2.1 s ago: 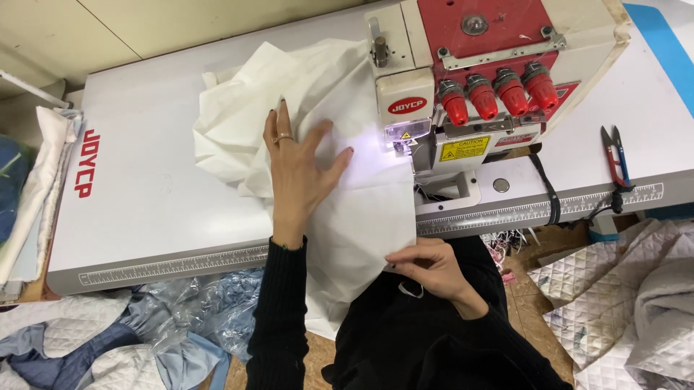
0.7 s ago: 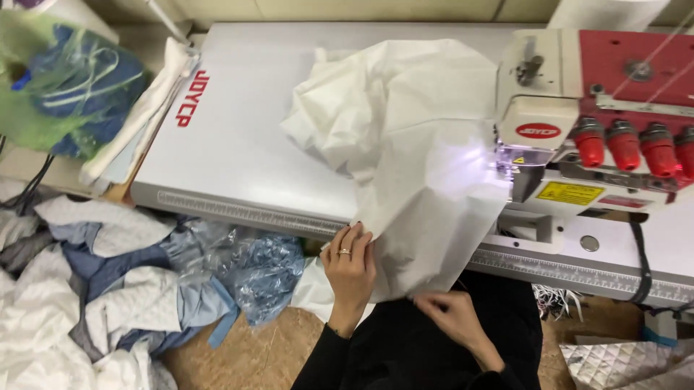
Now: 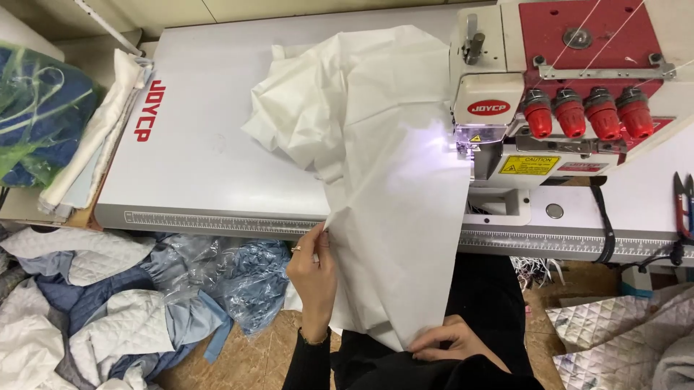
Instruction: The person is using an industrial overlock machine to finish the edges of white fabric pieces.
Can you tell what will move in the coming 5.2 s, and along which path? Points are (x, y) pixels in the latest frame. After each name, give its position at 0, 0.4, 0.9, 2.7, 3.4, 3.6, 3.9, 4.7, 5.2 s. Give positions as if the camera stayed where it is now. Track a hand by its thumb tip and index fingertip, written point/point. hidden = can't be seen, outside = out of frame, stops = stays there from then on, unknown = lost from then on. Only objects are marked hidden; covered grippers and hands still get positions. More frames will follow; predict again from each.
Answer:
white fabric piece: (380, 173) (378, 171) (375, 160) (361, 176) (378, 159) (377, 149) (380, 148) (377, 144) (373, 135)
left hand: (322, 235)/(323, 225) (327, 234)/(323, 222) (355, 208)/(345, 186) (313, 239)/(311, 230) (346, 204)/(334, 186) (354, 188)/(347, 168) (357, 154)/(354, 136) (366, 30)/(370, 16) (385, 194)/(366, 167)
right hand: (413, 358)/(410, 352) (414, 352)/(408, 346) (433, 306)/(434, 299) unknown

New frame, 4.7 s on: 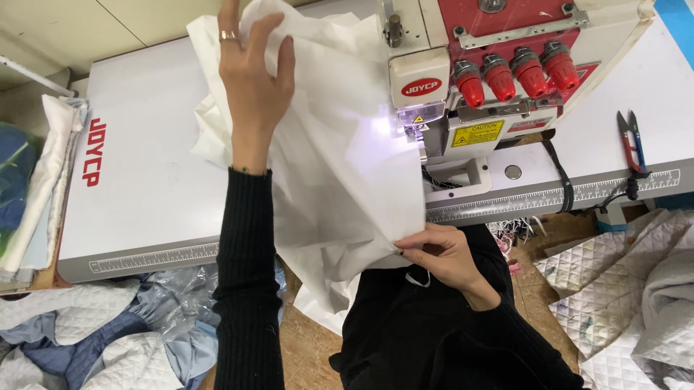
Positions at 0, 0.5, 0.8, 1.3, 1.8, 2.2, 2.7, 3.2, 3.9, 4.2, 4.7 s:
white fabric piece: (320, 146) (317, 137) (323, 146) (323, 147) (319, 149) (310, 143) (309, 147) (315, 149) (324, 147) (325, 136) (339, 134)
left hand: (281, 34)/(280, 19) (342, 193)/(317, 170) (322, 209)/(320, 212) (277, 145)/(276, 143) (257, 79)/(251, 66) (269, 39)/(255, 14) (349, 222)/(324, 205) (323, 233)/(324, 230) (308, 186)/(302, 179) (332, 175)/(324, 158) (333, 129)/(325, 112)
right hand: (404, 253)/(400, 245) (401, 263)/(395, 255) (408, 282)/(403, 276) (405, 283)/(400, 274) (401, 270)/(395, 262) (402, 236)/(396, 225) (391, 230)/(411, 221) (404, 312)/(404, 312) (412, 287)/(412, 280) (409, 273)/(407, 266) (409, 256)/(404, 248)

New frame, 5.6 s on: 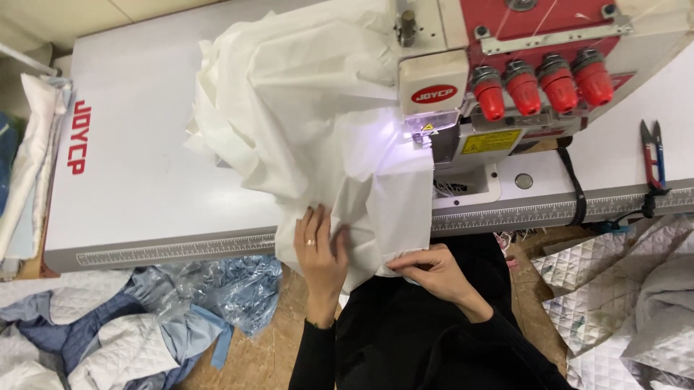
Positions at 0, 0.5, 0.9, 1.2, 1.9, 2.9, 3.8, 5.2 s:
white fabric piece: (320, 130) (318, 130) (320, 129) (326, 123) (325, 113) (324, 115) (306, 107) (315, 146)
left hand: (342, 227)/(328, 211) (299, 193)/(302, 188) (277, 147)/(275, 139) (265, 105)/(274, 108) (255, 25)/outside (271, 136)/(261, 134) (284, 117)/(213, 82) (246, 247)/(225, 227)
right hand: (395, 270)/(389, 264) (403, 264)/(399, 258) (407, 253)/(406, 244) (402, 252)/(399, 244) (403, 299)/(393, 297) (402, 271)/(398, 263) (404, 255)/(402, 247) (373, 257)/(381, 253)

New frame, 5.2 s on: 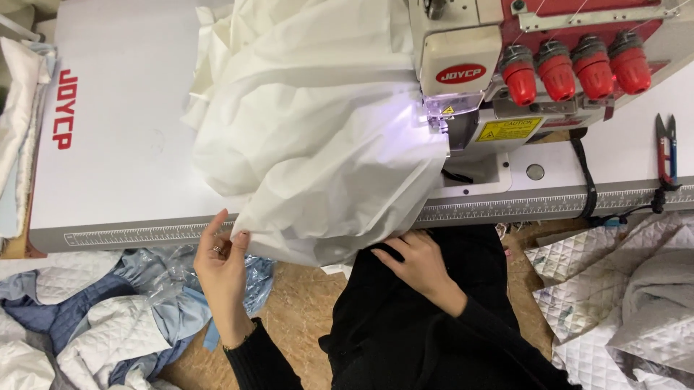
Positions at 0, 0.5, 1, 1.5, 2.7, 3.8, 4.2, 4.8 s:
white fabric piece: (320, 130) (325, 141) (323, 125) (322, 98) (316, 123) (307, 145) (311, 136) (318, 158)
left hand: (246, 234)/(224, 213) (211, 239)/(197, 223) (181, 175)/(166, 162) (158, 94)/(155, 95) (350, 258)/(339, 245) (218, 254)/(184, 221) (197, 262)/(198, 253) (186, 259)/(205, 276)
right hand: (376, 248)/(384, 243) (423, 324)/(420, 331) (420, 289)/(419, 285) (415, 261)/(415, 255) (375, 244)/(382, 241) (354, 283)/(346, 260) (356, 247)/(365, 232) (414, 348)/(420, 348)

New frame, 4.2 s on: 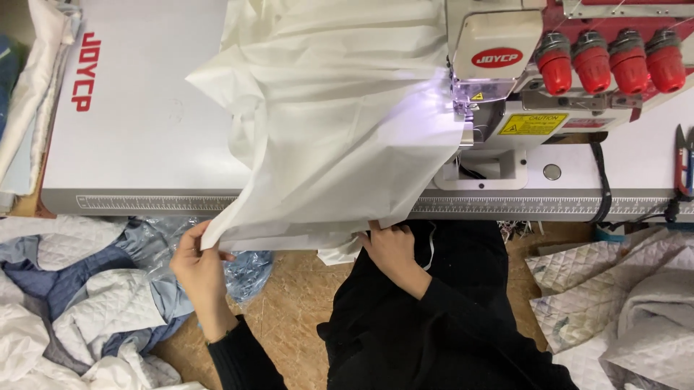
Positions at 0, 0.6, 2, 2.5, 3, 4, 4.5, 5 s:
white fabric piece: (331, 119) (338, 139) (337, 108) (334, 100) (334, 98) (342, 148) (341, 128) (353, 106)
left hand: (210, 231)/(212, 223) (200, 227)/(217, 245) (161, 106)/(180, 128) (145, 70)/(159, 107) (339, 184)/(272, 163) (219, 286)/(212, 280) (398, 127)/(409, 95) (319, 109)/(332, 81)
right hand: (364, 235)/(374, 220) (418, 333)/(423, 334) (421, 252)/(422, 262) (422, 226)/(418, 207) (392, 240)/(387, 237) (395, 276)/(387, 242) (407, 258)/(408, 250) (413, 341)/(404, 328)

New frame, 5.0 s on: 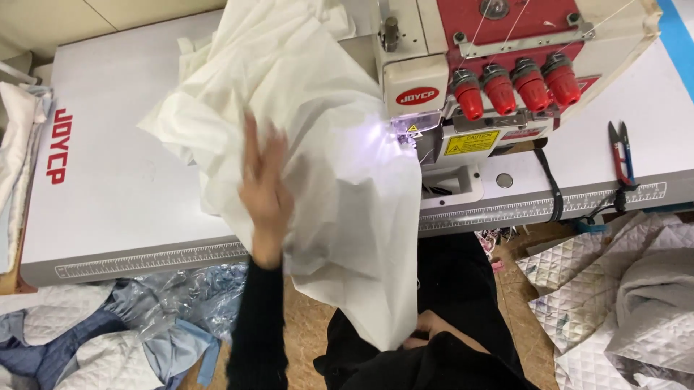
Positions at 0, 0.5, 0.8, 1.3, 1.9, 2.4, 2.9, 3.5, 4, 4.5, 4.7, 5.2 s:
white fabric piece: (309, 152) (302, 160) (303, 159) (304, 149) (305, 148) (304, 144) (293, 137) (279, 132) (293, 130) (287, 130) (284, 140) (288, 164)
left hand: (275, 160)/(283, 134) (302, 226)/(295, 223) (262, 213)/(267, 198) (270, 171)/(250, 145) (255, 99)/(248, 62) (242, 53)/(226, 8) unknown
right hand: (403, 368)/(393, 357) (403, 344)/(390, 343) (405, 330)/(400, 326) (406, 289)/(427, 240) (395, 273)/(390, 268) (396, 276)/(389, 274) (390, 295)/(382, 292) (393, 242)/(387, 230) (400, 247)/(397, 239) (389, 248)/(389, 238) (365, 306)/(368, 285) (333, 349)/(333, 323)

